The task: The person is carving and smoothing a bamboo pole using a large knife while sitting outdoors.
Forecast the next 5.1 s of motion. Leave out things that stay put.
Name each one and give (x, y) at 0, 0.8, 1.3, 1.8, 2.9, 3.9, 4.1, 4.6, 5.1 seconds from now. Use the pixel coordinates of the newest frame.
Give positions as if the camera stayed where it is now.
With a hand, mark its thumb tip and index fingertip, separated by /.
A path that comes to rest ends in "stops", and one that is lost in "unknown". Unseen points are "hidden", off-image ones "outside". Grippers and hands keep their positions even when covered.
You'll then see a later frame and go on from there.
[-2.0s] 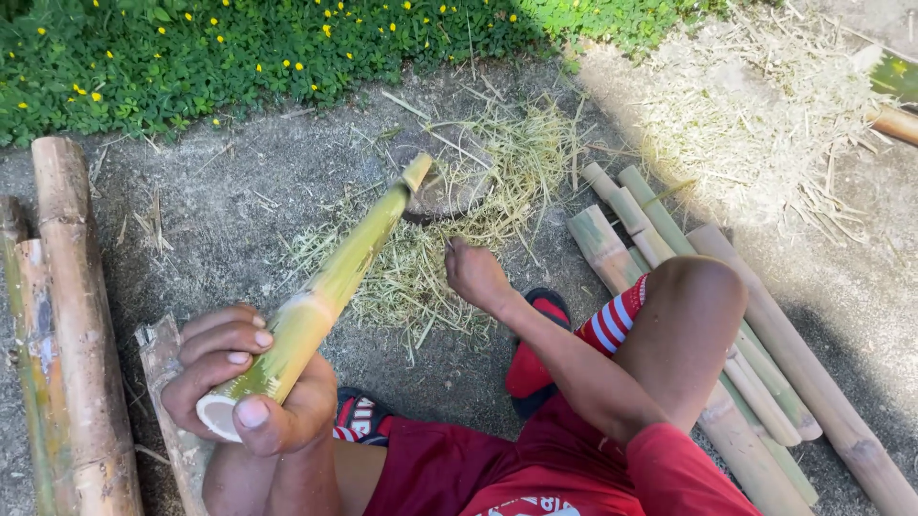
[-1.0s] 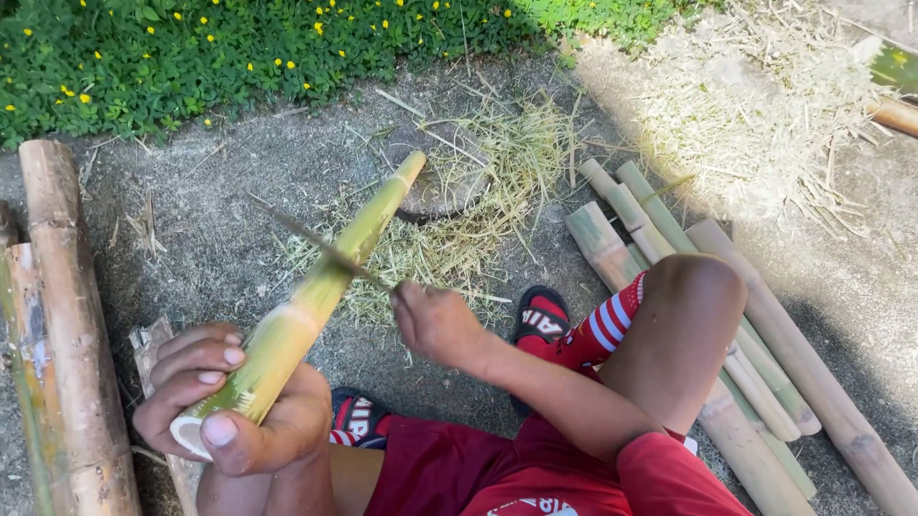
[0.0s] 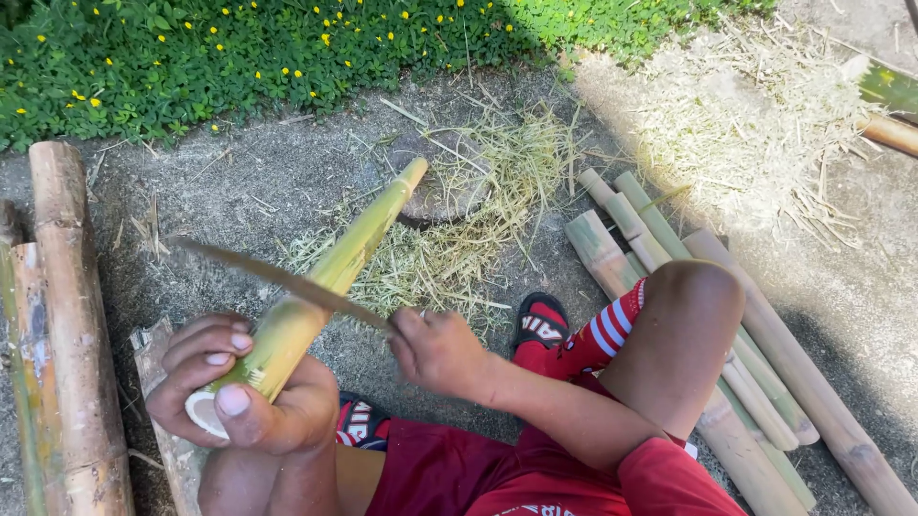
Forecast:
green-yellow bamboo pole: (318, 291) (313, 292) (319, 286) (311, 290) (307, 291) (297, 292) (283, 296) (305, 288) (306, 287)
large knife: (308, 291) (422, 211) (408, 220) (374, 235) (409, 215) (372, 234) (417, 204) (366, 239) (341, 264)
left hand: (221, 379)/(212, 356) (228, 370)/(214, 353) (215, 380)/(201, 366) (208, 384)/(194, 371) (188, 393)/(181, 374) (175, 379)/(172, 363) (150, 371)/(146, 349) (189, 378)/(184, 370) (189, 386)/(185, 378)
right hand: (399, 313)/(404, 310) (441, 253)/(445, 263) (426, 259)/(429, 267) (406, 281)/(413, 287) (432, 259)/(435, 263) (416, 271)/(421, 275) (444, 250)/(451, 255) (401, 286)/(406, 283) (399, 302)/(402, 297)

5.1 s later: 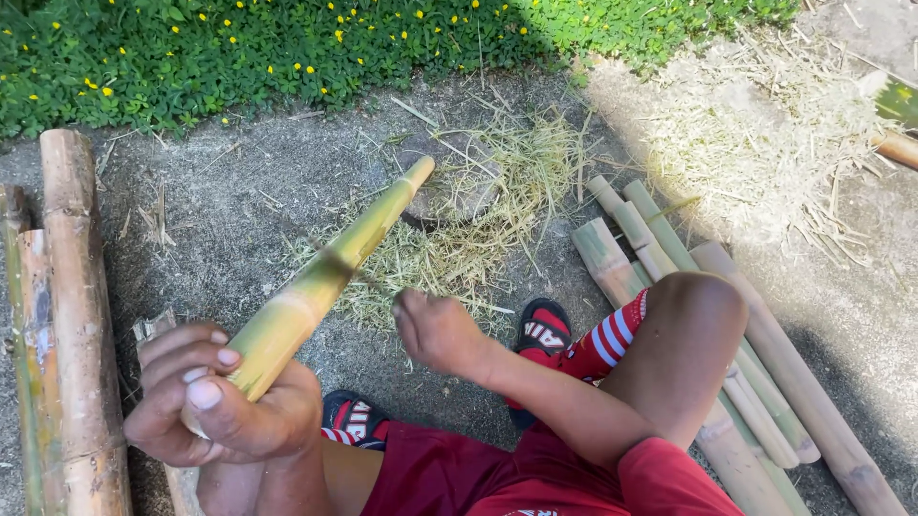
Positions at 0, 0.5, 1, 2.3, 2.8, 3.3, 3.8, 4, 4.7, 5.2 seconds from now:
green-yellow bamboo pole: (313, 292) (311, 299) (305, 298) (297, 289) (276, 284) (262, 269) (274, 256) (265, 265) (283, 283) (301, 271)
large knife: (349, 269) (280, 303) (298, 284) (378, 233) (300, 212) (159, 311) (161, 304) (144, 321) (371, 203) (530, 198)
left hand: (197, 386)/(193, 379) (206, 396)/(198, 382) (192, 410)/(183, 377) (185, 408)/(182, 375) (172, 338)/(156, 325) (171, 312)/(169, 296) (161, 308)/(167, 300) (144, 322)/(161, 317) (227, 356)/(191, 339) (230, 334)/(214, 345)
right hand: (405, 308)/(408, 303) (392, 336)/(396, 329) (387, 327)/(394, 322) (416, 277)/(418, 280) (396, 285)/(393, 239) (652, 504)/(609, 435) outside/(750, 495) outside/(664, 433) (418, 270)/(429, 251) (530, 227)/(544, 227)

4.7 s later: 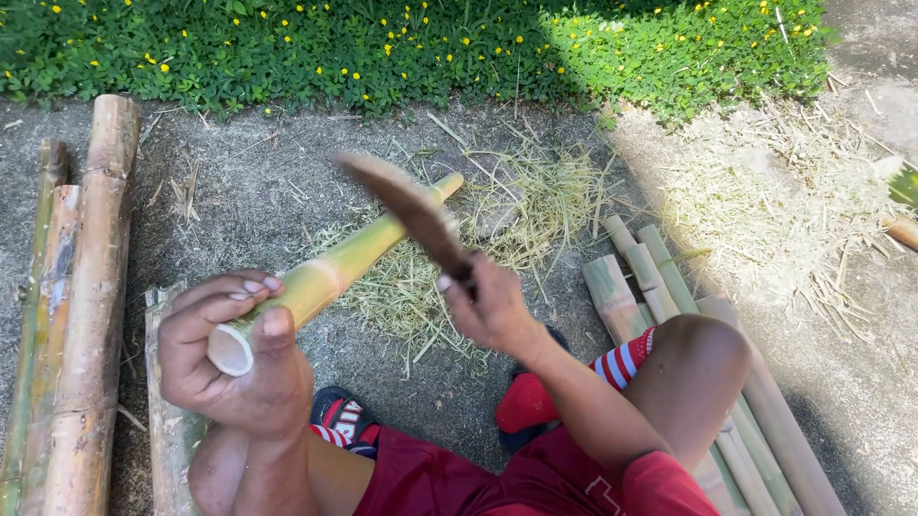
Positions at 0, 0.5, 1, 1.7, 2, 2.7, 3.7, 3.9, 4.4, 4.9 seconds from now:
green-yellow bamboo pole: (337, 268) (351, 261) (343, 260) (262, 294) (237, 270) (265, 301) (271, 322) (264, 329) (272, 316) (280, 322)
large knife: (412, 212) (551, 233) (535, 236) (479, 250) (480, 248) (449, 285) (346, 279) (308, 295) (373, 246) (374, 254)
round wooden block: (470, 199) (470, 199) (470, 199) (411, 196) (378, 213) stops
left hand: (279, 326)/(244, 307) (279, 308)/(261, 317) (270, 310)/(256, 323) (106, 412)/(127, 393) (86, 344)/(65, 328) (151, 395)/(91, 354) (173, 392)/(140, 395) (171, 403)/(134, 409) (161, 388)/(126, 397) (196, 396)/(160, 395)
right hand: (445, 282)/(458, 265) (548, 261)/(561, 264) (540, 272)/(553, 270) (501, 287)/(501, 278) (476, 277)/(483, 282) (456, 269)/(458, 274) (398, 316)/(396, 324) (370, 347)/(369, 339) (408, 295)/(411, 299) (410, 297)/(404, 305)

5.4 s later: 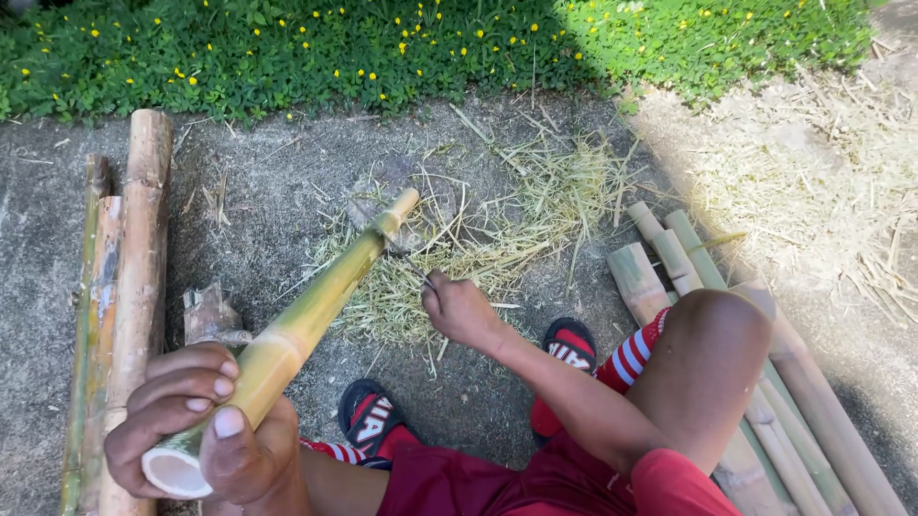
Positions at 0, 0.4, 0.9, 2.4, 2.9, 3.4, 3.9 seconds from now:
green-yellow bamboo pole: (298, 327) (303, 325) (309, 310) (295, 311) (297, 306) (295, 316) (276, 314)
large knife: (397, 249) (395, 234) (397, 247) (406, 233) (401, 234) (403, 242) (318, 276)
left hand: (218, 407)/(186, 403) (209, 403)/(173, 404) (205, 379)/(174, 394) (203, 368)/(173, 389) (187, 359)/(164, 383) (202, 364)/(171, 386) (124, 375)/(136, 372)
right hand: (433, 286)/(432, 298) (431, 277)/(432, 287) (429, 288)/(429, 298) (431, 279)/(429, 286) (426, 276)/(425, 286) (435, 282)/(432, 288) (375, 332)/(381, 327)

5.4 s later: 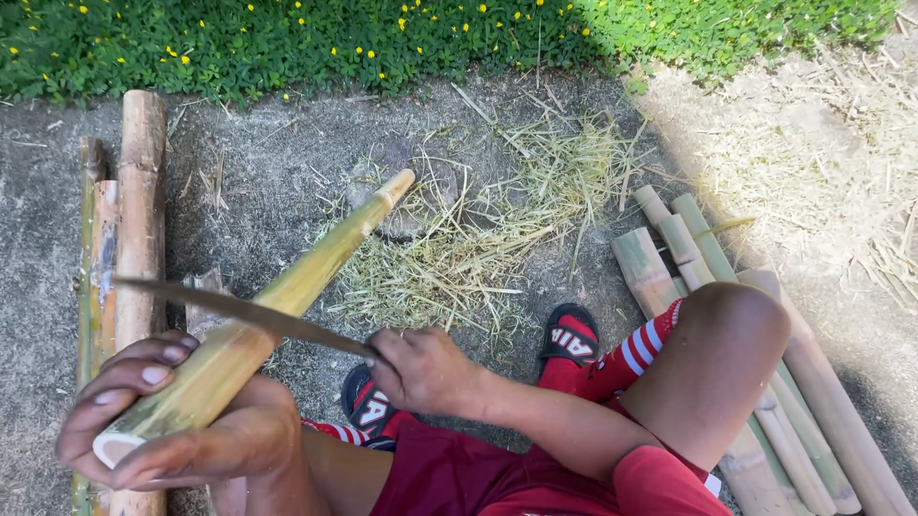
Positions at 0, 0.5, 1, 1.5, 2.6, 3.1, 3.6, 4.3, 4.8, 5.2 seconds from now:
green-yellow bamboo pole: (273, 310) (265, 315) (268, 306) (266, 313) (257, 311) (259, 304) (238, 308) (269, 308) (266, 312) (275, 310)
large knife: (265, 318) (267, 300) (361, 247) (370, 240) (346, 247) (380, 237) (410, 225) (346, 233) (274, 287) (323, 275)
left hand: (110, 468)/(110, 392) (127, 439)/(118, 404) (144, 429)/(137, 395) (134, 461)/(124, 407) (112, 452)/(115, 394) (94, 471)/(115, 388) (70, 501)/(64, 389) (138, 415)/(132, 400) (122, 409)/(120, 397) (170, 439)/(158, 411)
right hand: (376, 345)/(384, 343) (377, 337)/(381, 341) (404, 285)/(404, 293) (407, 278)/(405, 289) (401, 288)/(403, 299) (415, 282)/(420, 292) (430, 269)/(437, 266) (392, 293)/(399, 280) (358, 351)/(365, 331) (380, 331)/(386, 311)

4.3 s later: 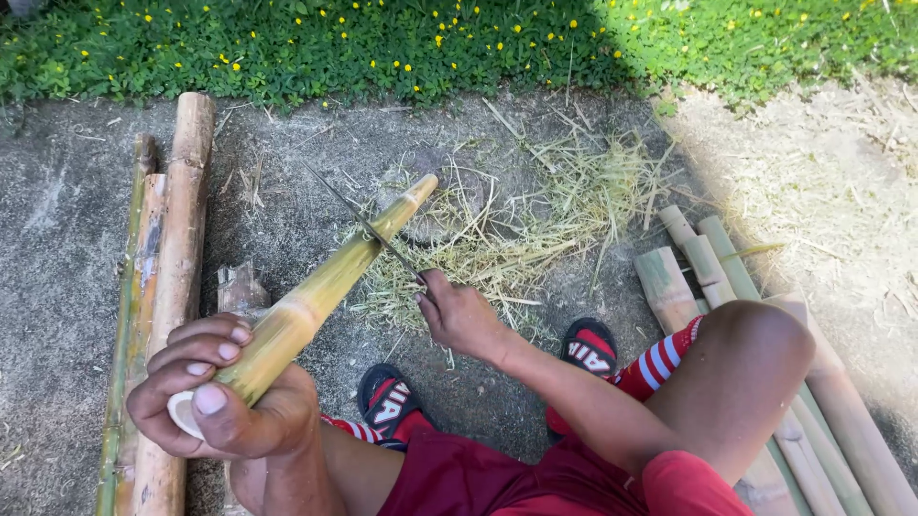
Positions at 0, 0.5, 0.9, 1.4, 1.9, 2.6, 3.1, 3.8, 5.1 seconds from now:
large knife: (377, 236) (311, 283) (356, 274) (281, 312) (276, 298) (402, 235) (400, 247) (378, 251) (412, 226)
left hand: (194, 387)/(187, 374) (180, 381)/(176, 372) (221, 409)/(210, 385) (200, 411)/(190, 389) (186, 404)/(184, 385) (175, 409)/(184, 392) (173, 398)/(187, 383) (171, 407)/(172, 384) (166, 406)/(168, 385)
right hand: (418, 294)/(425, 282) (385, 347)/(393, 329) (407, 329)/(413, 311) (396, 346)/(401, 334) (390, 351)/(396, 327) (428, 274)/(430, 278) (424, 290)/(425, 290) (418, 296)/(417, 297) (436, 272)/(441, 272)

